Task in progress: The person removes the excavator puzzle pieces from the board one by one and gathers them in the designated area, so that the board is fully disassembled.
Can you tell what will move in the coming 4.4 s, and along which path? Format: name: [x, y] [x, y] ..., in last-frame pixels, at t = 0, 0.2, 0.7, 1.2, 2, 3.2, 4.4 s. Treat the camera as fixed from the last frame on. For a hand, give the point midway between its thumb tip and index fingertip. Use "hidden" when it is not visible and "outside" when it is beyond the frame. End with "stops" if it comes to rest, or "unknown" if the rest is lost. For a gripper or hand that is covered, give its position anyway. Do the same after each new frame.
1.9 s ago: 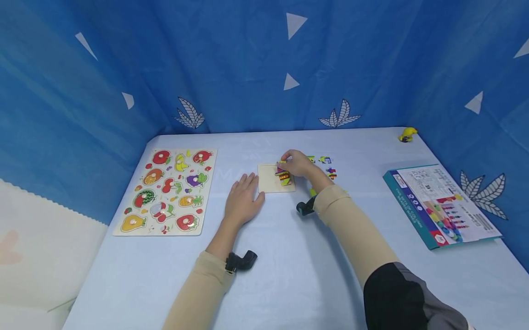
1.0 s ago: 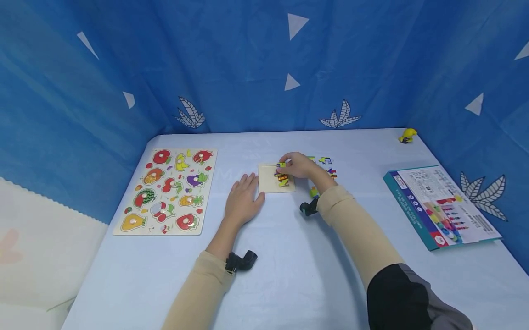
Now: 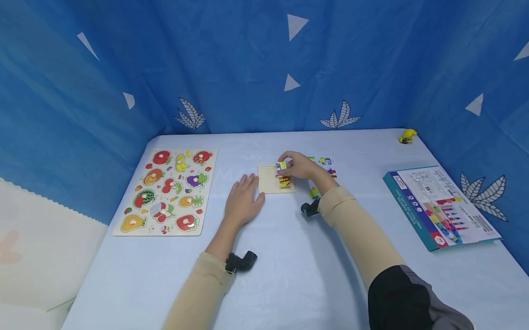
yellow-green and purple jigsaw piece: [282, 166] [283, 166] [282, 167] [285, 162] [337, 157] [349, 161] hidden
right hand: [278, 168] [279, 168] [278, 169] [280, 163] [334, 158] [348, 163] [330, 156]

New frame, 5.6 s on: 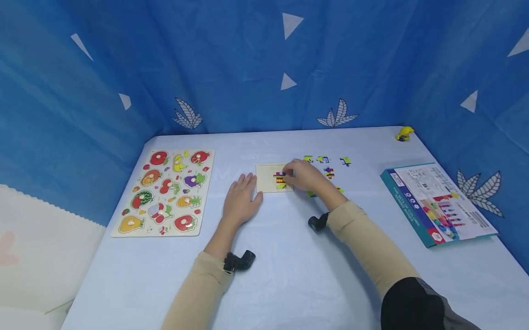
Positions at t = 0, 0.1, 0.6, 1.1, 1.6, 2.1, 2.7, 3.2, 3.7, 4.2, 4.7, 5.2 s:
purple and red jigsaw piece: [280, 174] [281, 174] [280, 173] [278, 173] [285, 166] [317, 165] [346, 175] [349, 177] stops
right hand: [282, 177] [282, 176] [281, 177] [279, 173] [286, 165] [322, 165] [351, 174] [354, 175] [354, 177] [349, 173] [308, 173] [279, 183]

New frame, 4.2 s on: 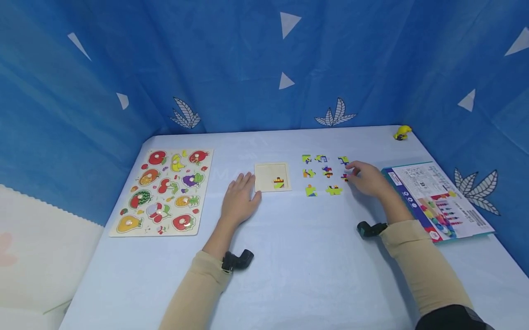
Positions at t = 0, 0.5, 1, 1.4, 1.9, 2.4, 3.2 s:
right hand: [347, 172] [306, 172] [278, 182] [275, 183] [275, 182] [286, 181] unknown

